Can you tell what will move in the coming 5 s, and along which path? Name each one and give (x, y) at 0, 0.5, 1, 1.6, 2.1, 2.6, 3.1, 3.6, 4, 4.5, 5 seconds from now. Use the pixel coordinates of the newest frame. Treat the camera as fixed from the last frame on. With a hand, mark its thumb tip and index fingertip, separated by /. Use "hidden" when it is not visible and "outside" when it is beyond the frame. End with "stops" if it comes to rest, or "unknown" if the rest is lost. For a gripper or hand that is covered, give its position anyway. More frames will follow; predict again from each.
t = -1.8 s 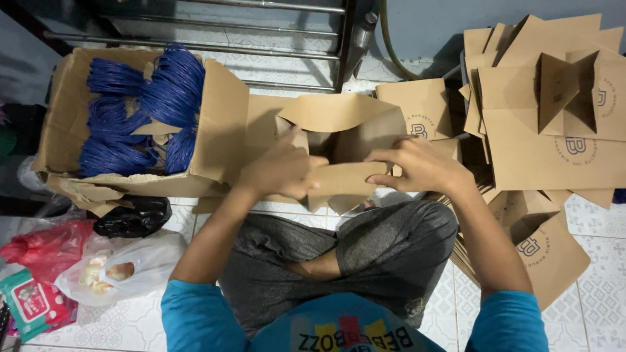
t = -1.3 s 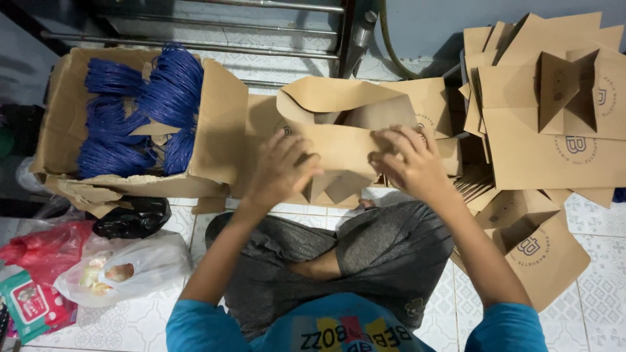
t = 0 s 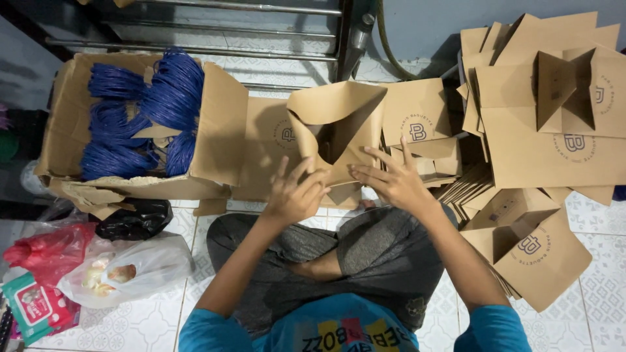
brown paper bag with blue logo: (336, 139) (336, 141) (337, 135) (333, 134) (348, 140) (343, 136) (348, 129) (351, 133) (352, 138) (309, 183) (314, 190)
left hand: (330, 186)/(320, 184) (321, 163)/(329, 148) (333, 175)/(341, 165) (333, 169)/(325, 164) (310, 161)/(308, 154) (320, 170)/(312, 154) (341, 179)/(341, 176) (343, 191)/(332, 167) (336, 192)/(308, 146) (363, 214)/(346, 150) (363, 209)/(344, 149)
right hand: (363, 176)/(354, 173) (387, 161)/(372, 155) (336, 176)/(336, 166) (357, 177)/(353, 171) (348, 177)/(348, 163) (349, 185)/(346, 175) (358, 182)/(363, 181) (353, 189)/(353, 186) (366, 194)/(371, 185) (360, 177)/(357, 173) (358, 179)/(354, 176)

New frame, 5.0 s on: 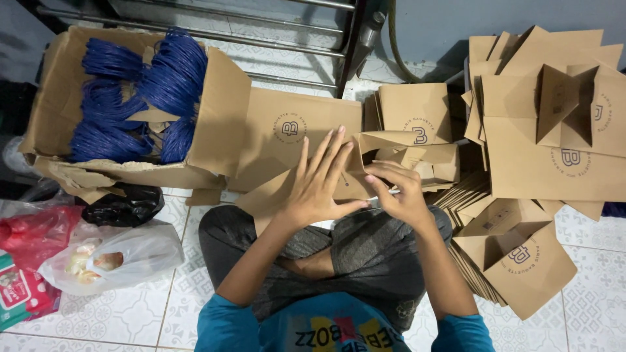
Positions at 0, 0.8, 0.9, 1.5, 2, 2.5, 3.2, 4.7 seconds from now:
brown paper bag with blue logo: (321, 183) (324, 198) (324, 197) (325, 189) (319, 178) (333, 177) (325, 184) (306, 186)
left hand: (368, 205)/(354, 144) (349, 188)/(352, 174) (350, 185)/(353, 174) (351, 180)/(340, 184) (349, 179)/(339, 194) (346, 176)/(344, 176) (322, 169)/(326, 164) (334, 168)/(338, 167)
right hand: (366, 175)/(362, 171) (355, 191)/(357, 163) (359, 187)/(360, 170) (364, 180)/(363, 181) (361, 183)/(363, 176) (367, 171)/(373, 164) (382, 178)/(386, 177) (370, 194)/(364, 178)

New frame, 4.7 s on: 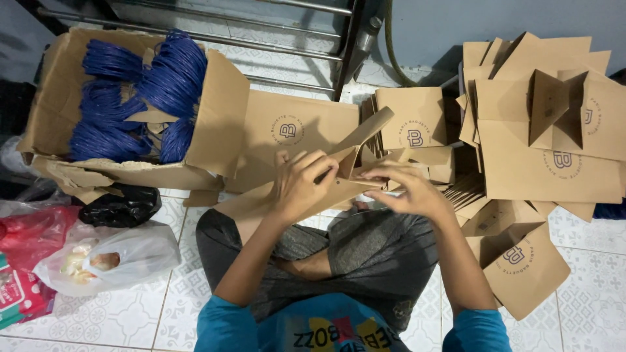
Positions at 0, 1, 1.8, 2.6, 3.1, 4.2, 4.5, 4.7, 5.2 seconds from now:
brown paper bag with blue logo: (305, 188) (329, 187) (327, 164) (350, 96) (305, 129) (303, 138) (305, 134) (313, 157) (314, 167)
left hand: (333, 170)/(336, 168) (350, 180)/(358, 177) (353, 182)/(366, 182) (328, 152)/(308, 137) (315, 173)/(300, 165) (359, 210)/(351, 191) (342, 197)/(327, 187) (339, 196)/(330, 161) (348, 193)/(360, 146)
right hand: (368, 195)/(362, 180) (370, 185)/(375, 180) (371, 185)/(375, 182) (358, 172)/(349, 160) (365, 160)/(390, 129) (377, 199)/(400, 162) (389, 195)/(412, 161) (392, 208)/(405, 174) (373, 178)/(380, 163)

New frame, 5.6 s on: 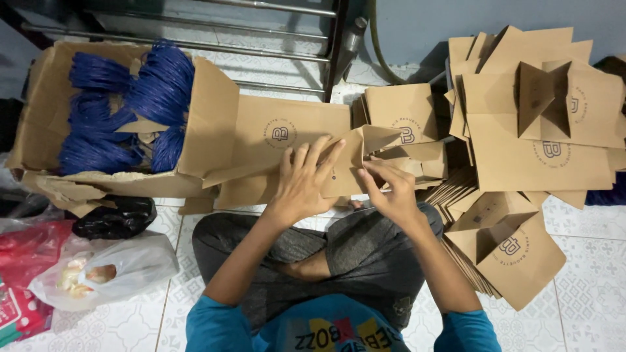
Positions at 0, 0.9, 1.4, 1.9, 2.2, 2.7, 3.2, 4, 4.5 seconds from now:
brown paper bag with blue logo: (303, 171) (300, 175) (310, 197) (303, 169) (329, 108) (311, 144) (307, 157) stops
left hand: (335, 191)/(345, 142) (331, 190)/(337, 150) (339, 182)/(345, 182) (343, 161)/(341, 152) (299, 174)/(274, 165) (280, 177)/(273, 175) (303, 189)/(305, 173) (304, 183)/(294, 168) (307, 180)/(302, 168)
right hand: (360, 173)/(361, 165) (346, 199)/(357, 178) (349, 188)/(356, 176) (363, 153)/(361, 153) (395, 142)/(400, 132) (343, 169)/(355, 158) (310, 183)/(312, 166) (292, 163)/(285, 148) (275, 125)/(279, 107)

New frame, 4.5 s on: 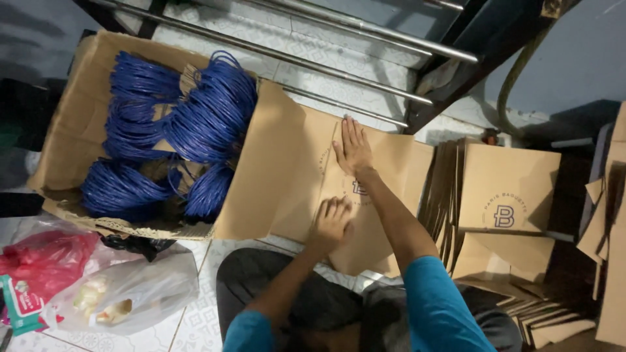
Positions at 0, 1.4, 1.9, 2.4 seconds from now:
left hand: (353, 220)/(351, 204) (331, 220)/(336, 201) (329, 229)/(333, 210) (320, 261)/(331, 222)
right hand: (331, 143)/(341, 121) (361, 211)/(365, 200) (374, 240)/(377, 219) (378, 250)/(371, 237)

